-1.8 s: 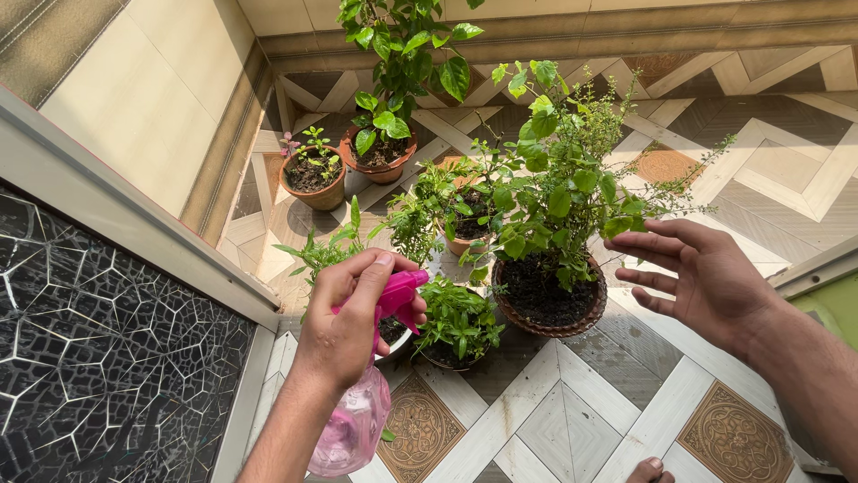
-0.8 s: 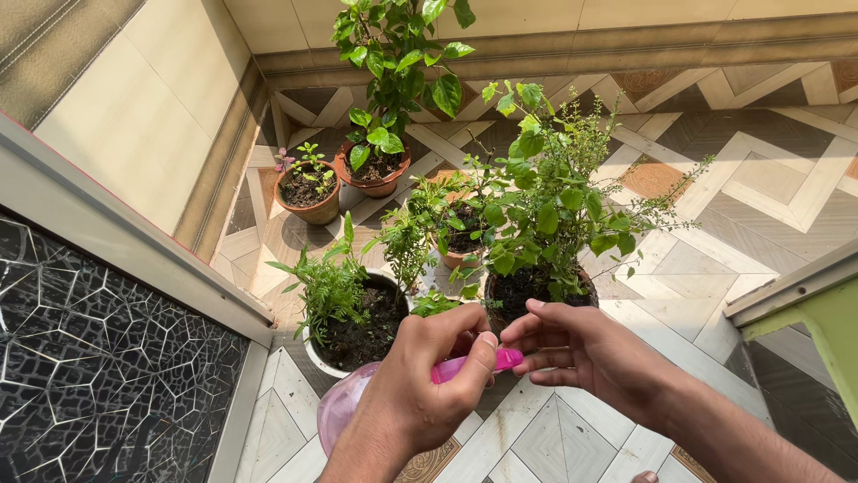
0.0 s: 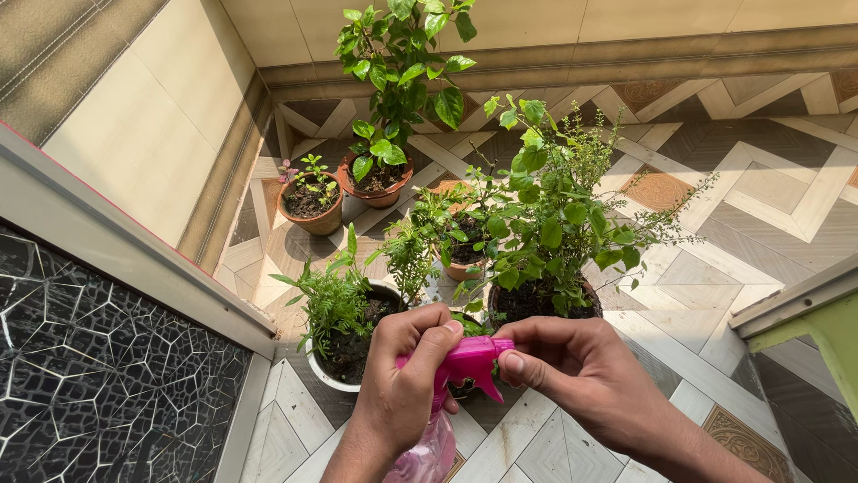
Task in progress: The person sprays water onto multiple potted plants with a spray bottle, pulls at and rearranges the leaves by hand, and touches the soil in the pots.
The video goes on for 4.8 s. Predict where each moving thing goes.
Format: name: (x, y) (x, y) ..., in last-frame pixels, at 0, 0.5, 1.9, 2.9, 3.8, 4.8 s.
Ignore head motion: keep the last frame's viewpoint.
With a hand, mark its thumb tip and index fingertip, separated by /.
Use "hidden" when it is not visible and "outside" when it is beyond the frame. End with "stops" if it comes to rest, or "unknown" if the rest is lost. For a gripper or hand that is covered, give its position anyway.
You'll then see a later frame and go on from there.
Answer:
pink spray bottle: (434, 413) (447, 423) (457, 433) (405, 410) (358, 401) (472, 432)
left hand: (459, 324)/(458, 360) (476, 342)/(466, 377) (461, 331)/(465, 344) (450, 323)/(464, 345) (392, 306)/(404, 311) (522, 365)/(503, 412)
right hand: (509, 359)/(490, 358) (527, 339)/(558, 395) (512, 343)/(515, 361) (635, 227)/(603, 277) (628, 241)/(610, 286) (520, 330)/(548, 400)

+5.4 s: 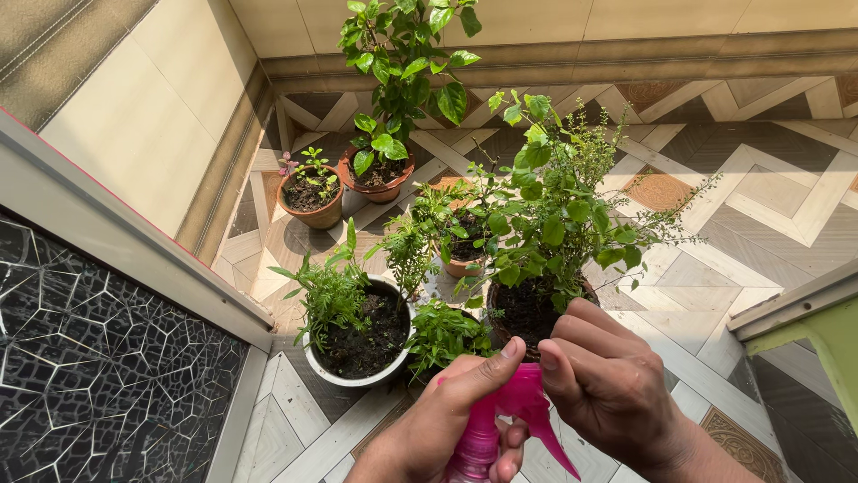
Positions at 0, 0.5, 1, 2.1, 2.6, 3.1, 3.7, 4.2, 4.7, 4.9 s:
pink spray bottle: (485, 429) (473, 426) (468, 421) (465, 422) (480, 428) (480, 426) (465, 415) (458, 414) stops
left hand: (515, 340)/(519, 415) (506, 338)/(543, 388) (493, 338)/(532, 360) (477, 315)/(530, 374) (492, 326)/(519, 385) (483, 311)/(502, 369) (461, 293)/(505, 351) (459, 296)/(518, 355) (455, 297)/(513, 362) (454, 295)/(513, 362)
right hand: (538, 341)/(560, 372) (632, 253)/(601, 307) (611, 257)/(588, 317) (527, 323)/(535, 386) (530, 333)/(563, 397) (550, 327)/(554, 366) (529, 336)/(520, 352) (525, 343)/(506, 340) (521, 356)/(501, 340) (519, 357)/(502, 335)

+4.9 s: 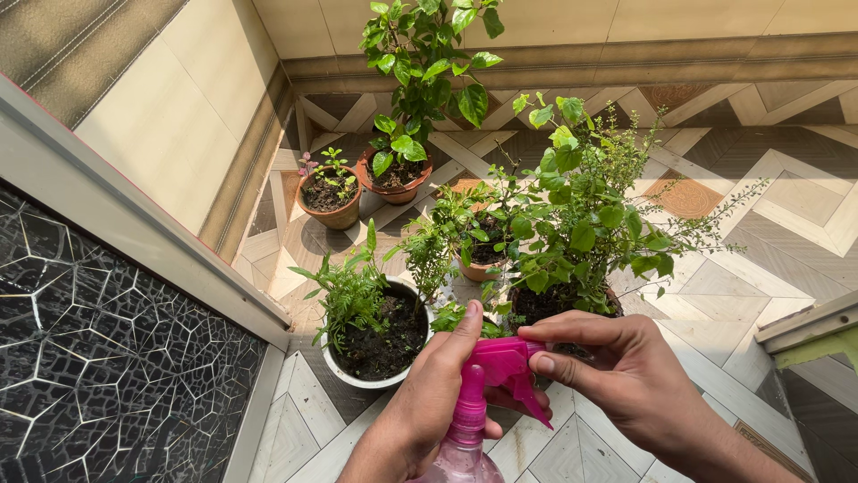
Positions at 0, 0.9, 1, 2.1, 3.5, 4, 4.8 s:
pink spray bottle: (469, 420) (463, 421) (450, 421) (439, 420) (420, 411) (325, 406) (422, 419)
left hand: (471, 299)/(530, 368) (469, 302)/(534, 358) (465, 301)/(526, 350) (454, 308)/(502, 359) (471, 340)/(480, 359) (384, 314)/(387, 334) (497, 364)/(461, 391)
right hand: (538, 363)/(519, 341) (570, 311)/(535, 321) (640, 252)/(583, 274) (657, 247)/(603, 291) (651, 253)/(614, 287) (682, 236)/(642, 270) (660, 252)/(627, 287)

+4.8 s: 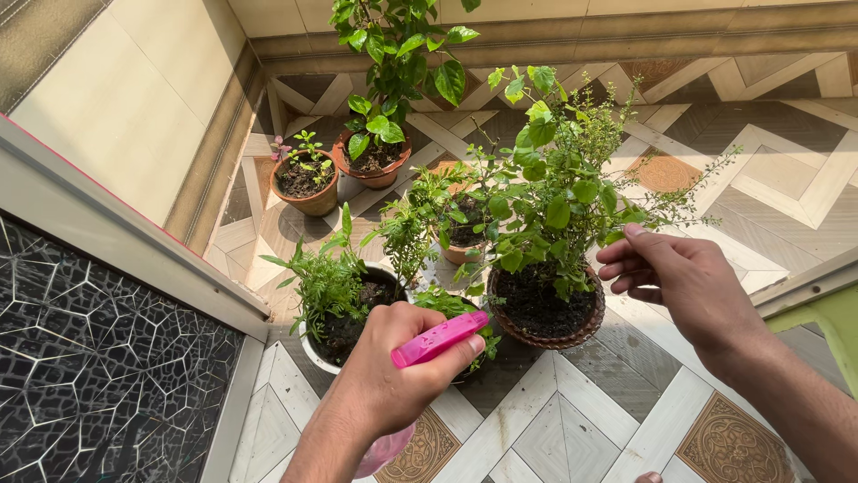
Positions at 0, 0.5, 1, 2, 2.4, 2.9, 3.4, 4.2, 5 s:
pink spray bottle: (398, 402) (378, 388) (331, 371) (356, 380) (360, 383) (369, 394) (440, 397) (439, 382) (584, 407)
left hand: (473, 344)/(438, 373) (443, 315)/(426, 335) (381, 269)/(383, 293) (410, 298)/(396, 329) (418, 303)/(401, 331) (440, 323)/(414, 344) (506, 362)/(478, 361) (485, 345)/(419, 305) (442, 385)/(413, 382)
right hand: (637, 226)/(605, 263) (621, 235)/(592, 272) (677, 203)/(643, 236) (617, 257)/(621, 233) (687, 213)/(746, 142) (829, 182)/(807, 172) (640, 215)/(601, 243) (486, 431)/(491, 288) (539, 416)/(555, 396)

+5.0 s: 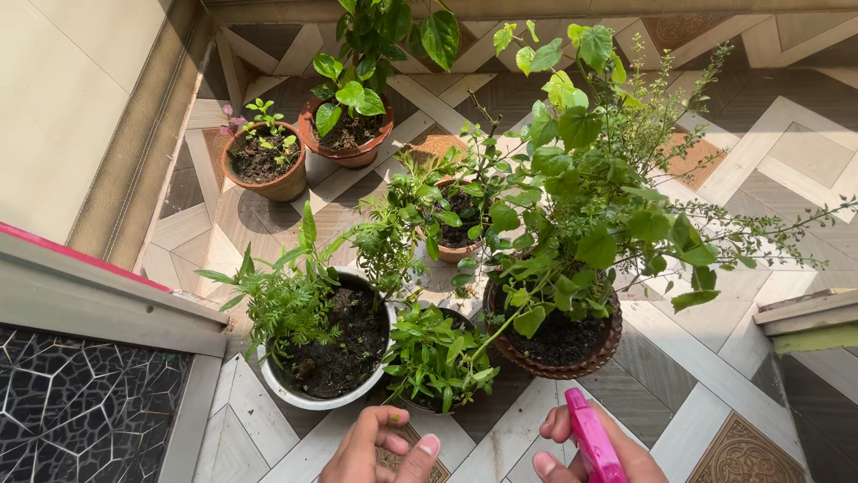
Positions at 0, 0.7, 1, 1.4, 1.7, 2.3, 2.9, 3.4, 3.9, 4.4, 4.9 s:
pink spray bottle: (597, 449) (555, 436) (537, 424) (608, 435) (610, 439) (638, 419) (650, 413) (655, 425) (666, 450) outside outside
left hand: (431, 425)/(398, 413) (480, 364)/(458, 289) (475, 346)/(467, 312) (407, 427)/(386, 424) (395, 422)/(378, 423) (353, 384)/(323, 356) (317, 364)/(290, 360) (308, 380)/(286, 382) (339, 406)/(316, 398) outside outside
right hand: (543, 456)/(563, 432) (515, 354)/(496, 366) (480, 344)/(492, 363) (530, 384)/(553, 378) (540, 373)/(565, 391) (623, 320)/(615, 358) (651, 308)/(631, 348) (656, 313)/(630, 357) (678, 331)/(640, 371) outside (727, 428)/(650, 477)

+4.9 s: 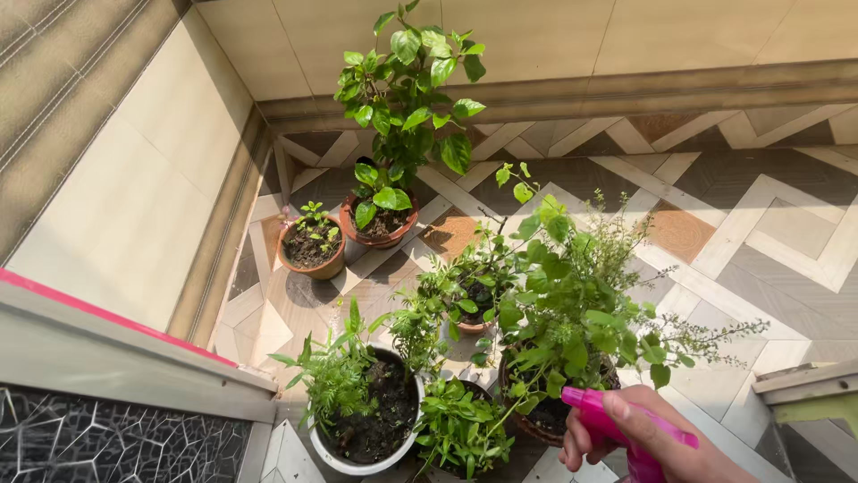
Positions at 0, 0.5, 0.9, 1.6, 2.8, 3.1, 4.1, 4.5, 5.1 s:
pink spray bottle: (637, 449) (600, 330) (683, 406) (678, 405) (662, 411) (647, 405) (636, 457) (698, 420) (857, 434)
left hand: outside (614, 464)/(587, 440) (448, 377)/(437, 368) (368, 340)/(362, 348) (376, 373)/(369, 372) (372, 365)/(366, 367) (440, 368)/(432, 369) (255, 396)/(249, 380) (208, 438)/(191, 404)
right hand: (615, 400)/(582, 446) (587, 227)/(550, 275) (649, 289)/(624, 319) (654, 290)/(630, 329) (625, 293)/(614, 339) (622, 294)/(606, 334) (597, 336)/(583, 380) (685, 284)/(637, 333) (820, 306)/(780, 345)

